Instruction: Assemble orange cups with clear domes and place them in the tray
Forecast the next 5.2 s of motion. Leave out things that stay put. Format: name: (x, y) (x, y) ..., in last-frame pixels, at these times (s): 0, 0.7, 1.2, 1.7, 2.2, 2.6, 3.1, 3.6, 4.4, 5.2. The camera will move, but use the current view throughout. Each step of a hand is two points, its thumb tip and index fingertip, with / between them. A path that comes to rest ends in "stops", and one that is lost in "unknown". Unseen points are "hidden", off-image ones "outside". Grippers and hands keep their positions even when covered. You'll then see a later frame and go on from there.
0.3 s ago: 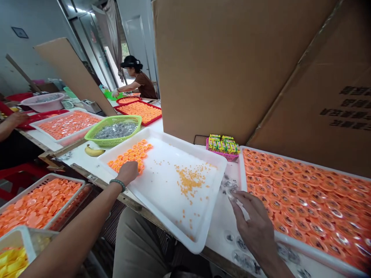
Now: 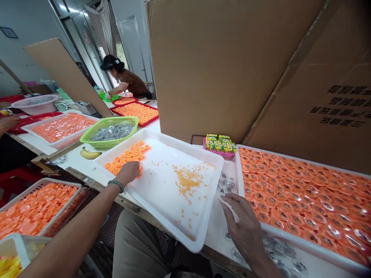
small orange cup: (140, 168) (182, 187) (184, 190) (186, 194) (187, 199) (186, 196) (185, 196) (183, 189) (180, 186) (182, 189)
clear plastic dome: hidden hidden hidden hidden hidden hidden hidden (207, 199) (194, 190) (188, 188)
left hand: (138, 173)/(138, 171) (184, 190)/(182, 185) (187, 196)/(189, 186) (189, 200)/(189, 190) (192, 207)/(191, 197) (193, 206)/(190, 194) (187, 188)/(188, 193) (184, 186)/(186, 183) (183, 185)/(184, 178) (184, 185)/(187, 184)
right hand: (226, 206)/(222, 199) (183, 196)/(179, 185) (192, 199)/(187, 187) (193, 196)/(185, 193) (195, 198)/(190, 200) (225, 202)/(220, 201) (229, 237)/(225, 237) (211, 201)/(209, 192) (195, 192)/(195, 184) (186, 189)/(191, 187)

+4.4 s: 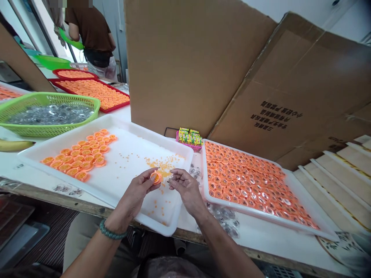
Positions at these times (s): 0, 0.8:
right hand: (171, 181)/(171, 173) (163, 179)/(167, 177)

